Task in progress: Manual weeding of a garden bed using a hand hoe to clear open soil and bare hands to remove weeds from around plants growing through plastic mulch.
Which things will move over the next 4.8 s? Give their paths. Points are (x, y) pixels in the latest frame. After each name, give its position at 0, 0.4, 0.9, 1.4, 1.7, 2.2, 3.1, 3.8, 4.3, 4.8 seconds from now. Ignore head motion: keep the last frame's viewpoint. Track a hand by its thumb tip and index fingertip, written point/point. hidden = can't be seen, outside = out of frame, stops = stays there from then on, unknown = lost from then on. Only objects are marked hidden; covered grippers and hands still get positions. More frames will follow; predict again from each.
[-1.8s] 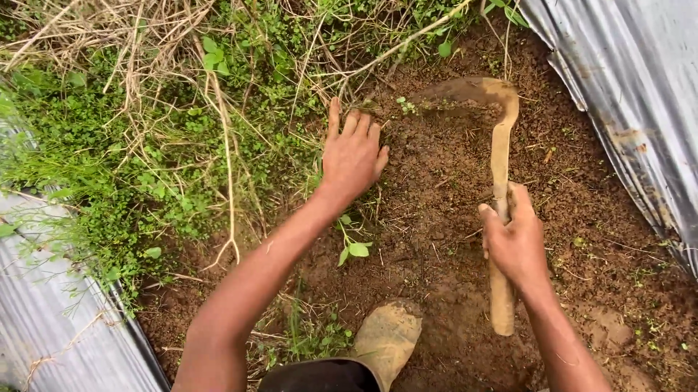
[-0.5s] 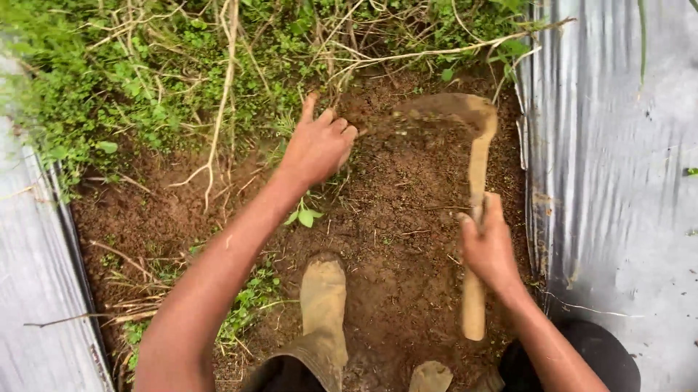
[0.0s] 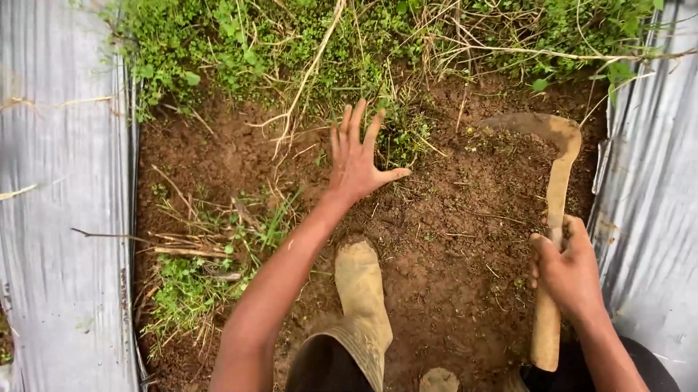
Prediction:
sickle-shaped hand hoe with wooden handle: (557, 201) (565, 216) (537, 208) (529, 203) (522, 205) (512, 212) (546, 209) (532, 216) (506, 222) (495, 227)
clump of green weeds: (399, 133) (399, 133) (373, 142) (226, 217) (218, 208) stops
left hand: (412, 176)/(377, 108) (420, 159)/(411, 90) (350, 143)/(377, 130) (259, 235)/(236, 201) (293, 197)/(259, 150) (286, 216)/(286, 199) (372, 188)/(389, 173) (332, 179)/(341, 165) (409, 196)/(425, 181) (445, 189)/(474, 180)
right hand: (536, 237)/(541, 228) (544, 253)/(550, 247) (526, 248)/(529, 237) (520, 244)/(528, 243) (515, 245)/(518, 236) (508, 251)/(510, 245) (534, 246)/(536, 235) (525, 252)/(522, 233) (505, 257)/(496, 238) (498, 262)/(486, 240)

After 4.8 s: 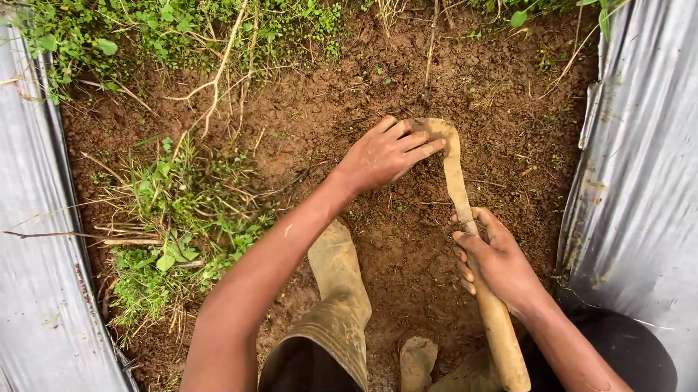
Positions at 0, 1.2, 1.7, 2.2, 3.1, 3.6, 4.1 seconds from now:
sickle-shaped hand hoe with wooden handle: (459, 198) (462, 194) (507, 178) (432, 198) (433, 200) (436, 196) (439, 191)
left hand: (408, 157)/(439, 145) (374, 152)/(392, 143) (346, 136)/(353, 128) (313, 102)/(318, 101) (370, 120)/(387, 92) (369, 134)/(381, 116) (370, 150)/(385, 129)
right hand: (462, 238)/(450, 214) (469, 233)/(457, 208) (500, 216)/(495, 203) (463, 218)/(462, 202) (462, 219)/(462, 201) (465, 216)/(470, 202) (470, 208)/(475, 199)

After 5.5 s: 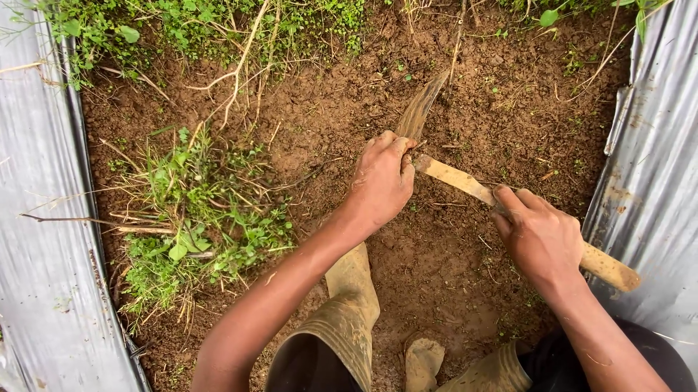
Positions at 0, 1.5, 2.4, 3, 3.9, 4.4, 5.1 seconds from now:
sickle-shaped hand hoe with wooden handle: (467, 183) (482, 169) (481, 166) (479, 166) (396, 107) (362, 94) (388, 114)
thin dry twig: hidden hidden (297, 181) (297, 153) (320, 143) (299, 128) (294, 172)
left hand: (407, 167)/(412, 145) (241, 167)/(246, 142) (239, 139)/(214, 112) (266, 177)/(255, 162) (274, 90)/(273, 85) (238, 76)/(246, 107) (256, 173)/(252, 156)
right hand: (492, 212)/(502, 201) (507, 207)/(513, 181) (493, 213)/(496, 202) (491, 216)/(490, 202) (392, 155)/(383, 136) (359, 144)/(353, 130) (380, 153)/(373, 143)

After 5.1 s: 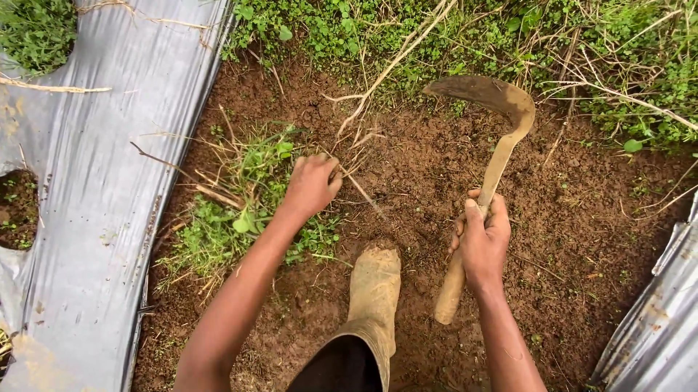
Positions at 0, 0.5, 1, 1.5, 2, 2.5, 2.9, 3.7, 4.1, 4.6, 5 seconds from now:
sickle-shaped hand hoe with wooden handle: (494, 174) (519, 199) (540, 168) (536, 151) (501, 142) (521, 150) (524, 166) (508, 170) (520, 176) (525, 177) (506, 156)
thin dry twig: (363, 193) (364, 206) (364, 218) stops
left hand: (339, 182)/(339, 166) (394, 202)/(396, 188) (473, 110)/(475, 67) (455, 82)/(445, 64) (452, 92)/(445, 86) (455, 105)/(445, 107) (452, 118)/(444, 124) (443, 112)/(446, 115) (457, 117)/(449, 113) (443, 125)/(437, 117) (415, 123)/(402, 109)
right hand: (474, 204)/(469, 193) (489, 223)/(489, 211) (507, 195)/(507, 185) (501, 173)/(501, 165) (476, 163)/(473, 162) (493, 174)/(490, 170) (493, 192)/(491, 188) (482, 193)/(477, 191) (492, 202)/(489, 200) (496, 200)/(494, 197) (487, 179)/(483, 179)

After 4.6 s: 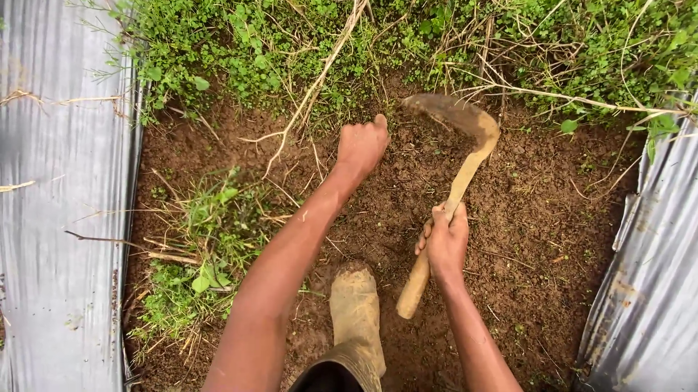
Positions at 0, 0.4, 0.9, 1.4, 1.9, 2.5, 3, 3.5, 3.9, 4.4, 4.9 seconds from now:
sickle-shaped hand hoe with wooden handle: (460, 183) (439, 164) (437, 139) (409, 137) (399, 150) (411, 140) (392, 153) (394, 148) (396, 150) (424, 141) (429, 144)
left hand: (381, 137)/(374, 129) (352, 141)/(337, 129) (332, 120)/(327, 95) (330, 114)/(328, 106) (330, 125)/(331, 113) (336, 136)/(329, 125) (323, 132)/(302, 125) (322, 135)/(318, 120) (329, 138)/(326, 128) (335, 154)/(322, 145) (338, 148)/(337, 132)
right hand: (438, 210)/(435, 208) (426, 191)/(422, 190) (413, 170)/(411, 164) (389, 170)/(386, 164) (389, 181)/(387, 176) (396, 172)/(393, 166) (392, 185)/(392, 176) (391, 178)/(391, 169) (395, 182)/(392, 176) (412, 176)/(409, 166) (411, 177)/(408, 170)

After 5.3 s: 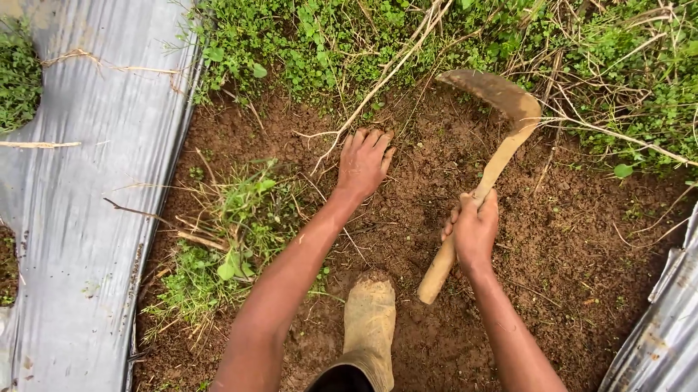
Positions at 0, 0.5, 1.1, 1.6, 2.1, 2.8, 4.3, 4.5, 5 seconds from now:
sickle-shaped hand hoe with wooden handle: (494, 167) (458, 182) (443, 197) (452, 141) (422, 99) (456, 116) (507, 135) (462, 151) (430, 153)
long pale forked dry branch: (384, 79) (384, 79) (384, 79) (384, 79) (371, 64) (389, 69) (344, 8) stops
left hand: (393, 152)/(390, 138) (387, 154)/(386, 142) (374, 149)/(367, 133) (365, 138)/(356, 120) (357, 123)/(349, 97) (353, 125)/(347, 121) (387, 86)/(366, 77) (373, 93)/(367, 92) (369, 103)/(365, 98)
right hand: (465, 199)/(462, 192) (443, 206)/(439, 202) (441, 231)/(442, 218) (442, 173)/(440, 168) (409, 129)/(409, 121) (444, 151)/(444, 143) (464, 165)/(468, 156) (431, 186)/(431, 182) (415, 183)/(412, 179)

